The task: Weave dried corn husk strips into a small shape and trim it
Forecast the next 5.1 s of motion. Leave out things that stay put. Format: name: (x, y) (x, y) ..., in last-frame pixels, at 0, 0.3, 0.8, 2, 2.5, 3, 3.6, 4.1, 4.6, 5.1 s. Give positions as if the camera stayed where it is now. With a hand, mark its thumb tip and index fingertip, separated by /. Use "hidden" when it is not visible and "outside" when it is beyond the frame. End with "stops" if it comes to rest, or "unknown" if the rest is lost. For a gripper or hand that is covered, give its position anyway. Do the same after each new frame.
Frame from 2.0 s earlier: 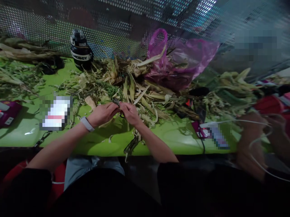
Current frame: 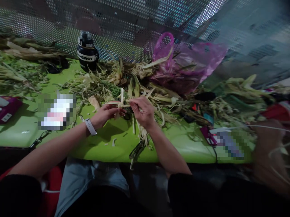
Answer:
woven corn husk piece: (121, 105) (120, 103) (119, 104) (121, 108) (117, 110) (119, 109) (119, 109) (118, 111) (118, 111) (116, 114)
left hand: (123, 109)/(122, 107) (121, 107)/(120, 108) (119, 106)/(120, 110) (122, 109)/(119, 115) (116, 106)/(119, 111) (121, 109)/(124, 112) (119, 113)/(124, 111) (117, 110)/(119, 113) (117, 116)/(120, 114) (113, 117)/(117, 116)
right hand: (130, 105)/(127, 104) (127, 106)/(123, 102) (124, 108)/(120, 104) (127, 109)/(124, 104) (125, 113)/(118, 110) (125, 112)/(119, 108) (126, 112)/(120, 108) (125, 115)/(118, 112) (125, 114)/(119, 111) (124, 117)/(117, 115)

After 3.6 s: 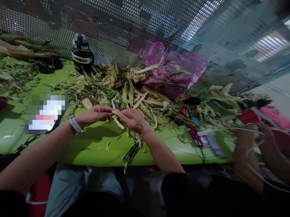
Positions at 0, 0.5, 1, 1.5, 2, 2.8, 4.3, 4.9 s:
woven corn husk piece: (113, 112) (113, 114) (113, 114) (111, 116) (112, 119) (115, 119) (123, 122) (123, 125)
left hand: (113, 116)/(118, 114) (111, 113)/(113, 116) (111, 119)/(115, 116) (108, 119)/(112, 118) (111, 122)/(114, 121) (115, 119)/(116, 119) (123, 127)/(121, 129) (122, 127)/(122, 128)
right hand: (121, 115)/(115, 111) (120, 118)/(112, 115) (119, 117)/(114, 113) (119, 119)/(112, 118) (120, 124)/(114, 123) (119, 128)/(112, 127) (124, 119)/(128, 116) (124, 121)/(128, 117)

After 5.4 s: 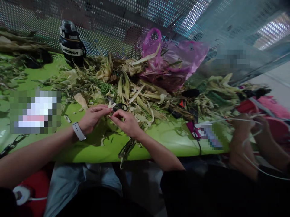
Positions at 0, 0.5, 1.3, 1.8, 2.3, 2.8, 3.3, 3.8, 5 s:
woven corn husk piece: (111, 111) (109, 108) (109, 109) (109, 109) (110, 111) (112, 112) (114, 113) (115, 114) (113, 130)
left hand: (112, 110)/(110, 111) (111, 111)/(110, 109) (108, 108)/(108, 107) (110, 108)/(109, 108) (111, 110)/(110, 111) (112, 112)/(111, 112) (112, 113)/(112, 113) (112, 113)/(113, 113) (114, 135)/(109, 136)
right hand: (111, 118)/(113, 120) (110, 113)/(110, 112) (110, 116)/(113, 106) (109, 116)/(112, 107) (110, 116)/(111, 111) (114, 117)/(113, 112) (115, 119)/(114, 114) (117, 118)/(117, 115) (115, 133)/(114, 131)

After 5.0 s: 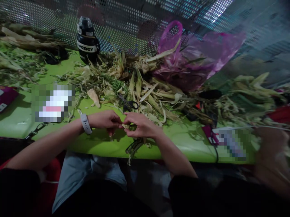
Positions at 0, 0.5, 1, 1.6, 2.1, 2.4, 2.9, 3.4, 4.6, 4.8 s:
woven corn husk piece: (124, 126) (129, 125) (116, 83) (98, 73) (94, 72) (93, 72) (96, 73) (100, 76) (112, 93) (113, 91)
left hand: (124, 130)/(120, 131) (127, 128)/(125, 133) (113, 90)/(115, 95) (98, 75)/(101, 82) (96, 76)/(99, 83) (96, 77)/(98, 83) (97, 78)/(100, 83) (101, 80)/(104, 85) (114, 95)/(111, 100) (113, 94)/(110, 99)
right hand: (126, 129)/(125, 127) (130, 128)/(129, 126) (149, 102)/(146, 93) (130, 95)/(130, 93) (136, 87)/(136, 88) (145, 75)/(146, 74) (133, 82)/(136, 84) (146, 63)/(150, 70) (112, 94)/(116, 94) (116, 93)/(119, 94)

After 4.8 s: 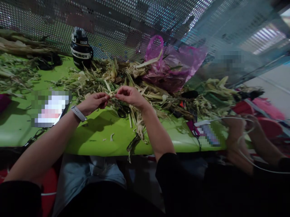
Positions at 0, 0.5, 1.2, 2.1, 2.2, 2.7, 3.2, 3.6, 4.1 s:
woven corn husk piece: (112, 95) (118, 109) (101, 86) (124, 109) (118, 107) (93, 78) (105, 89) (109, 92) (111, 95)
left hand: (112, 98)/(109, 102) (114, 113)/(113, 115) (100, 90)/(98, 95) (116, 112)/(115, 119) (113, 111)/(113, 118) (92, 82)/(96, 84) (104, 93)/(105, 97) (105, 95)/(104, 100) (105, 100)/(107, 101)
right hand: (115, 97)/(117, 97) (130, 91)/(133, 91) (108, 105)/(111, 108) (122, 97)/(123, 99) (125, 93)/(126, 96) (114, 95)/(117, 100) unknown

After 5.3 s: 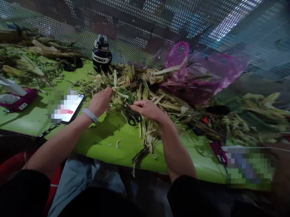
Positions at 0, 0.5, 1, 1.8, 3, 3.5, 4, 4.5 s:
woven corn husk piece: (115, 91) (130, 112) (125, 96) (123, 93) (125, 102) (125, 108) (128, 103) (127, 107)
left hand: (106, 96)/(109, 95) (118, 113)/(123, 114) (120, 99)/(122, 98) (120, 97)/(121, 99) (121, 104)/(125, 101) (126, 108)/(123, 111) (127, 108)/(127, 108) (128, 114)/(129, 115)
right hand: (130, 106)/(142, 111) (149, 91)/(155, 98) (124, 104)/(128, 110) unknown

